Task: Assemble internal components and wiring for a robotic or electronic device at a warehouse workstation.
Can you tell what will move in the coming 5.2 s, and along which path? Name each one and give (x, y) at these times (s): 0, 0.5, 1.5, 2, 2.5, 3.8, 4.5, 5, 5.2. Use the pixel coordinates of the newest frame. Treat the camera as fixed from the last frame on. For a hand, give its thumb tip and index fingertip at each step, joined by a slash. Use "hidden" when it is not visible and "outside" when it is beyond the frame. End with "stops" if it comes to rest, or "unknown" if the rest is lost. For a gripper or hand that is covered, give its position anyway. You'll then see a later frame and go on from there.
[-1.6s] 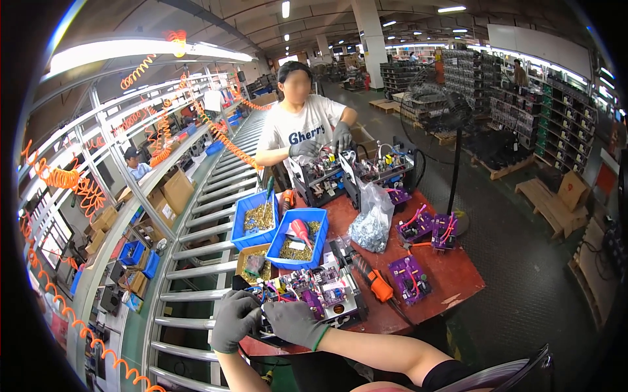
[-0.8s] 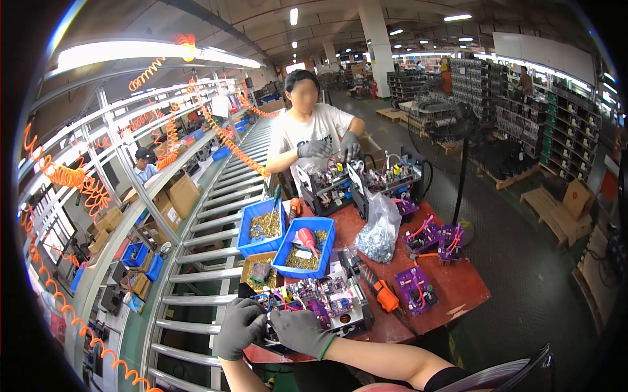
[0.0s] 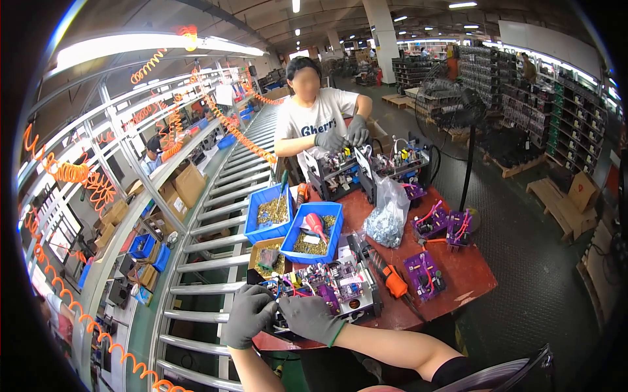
left hand: (275, 306)/(271, 306) (274, 308)/(271, 307) (275, 307)/(271, 305) (273, 307)/(264, 309) (272, 302)/(258, 307) (270, 305)/(258, 309) (272, 308)/(269, 307) (274, 304)/(271, 303) (275, 303)/(271, 302)
right hand: (285, 311)/(288, 307) (285, 312)/(288, 308) (285, 313)/(287, 309) (279, 328)/(281, 308) (390, 332)/(408, 315) (398, 329)/(407, 321) (357, 370)/(360, 368) (373, 340)/(371, 340) (332, 336)/(330, 330)

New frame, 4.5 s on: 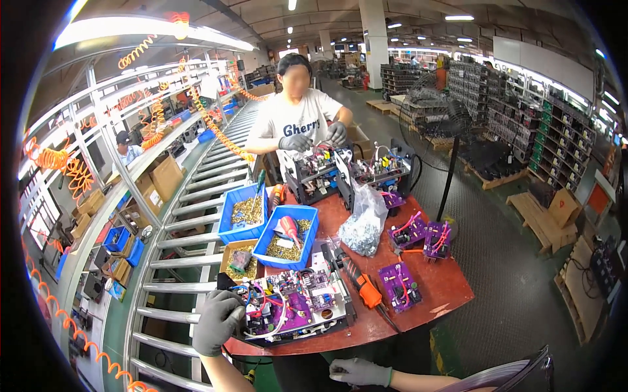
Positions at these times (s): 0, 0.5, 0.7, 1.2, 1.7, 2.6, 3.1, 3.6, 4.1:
right hand: (331, 376)/(333, 374) (346, 348)/(345, 347) (305, 343)/(302, 337) (257, 307)/(262, 304) (257, 311)/(265, 309) (258, 318)/(262, 311) (262, 318)/(264, 313) (261, 319)/(264, 313) (261, 311)/(266, 311)

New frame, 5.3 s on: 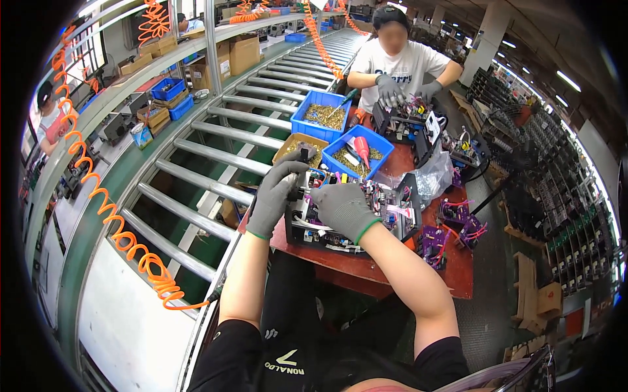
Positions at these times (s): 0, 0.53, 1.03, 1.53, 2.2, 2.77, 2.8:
right hand: (321, 203)/(320, 203) (320, 205)/(320, 204) (315, 208)/(314, 207) (308, 207)/(309, 204) (311, 203)/(314, 201) (305, 212)/(308, 211) (304, 212)/(307, 211)

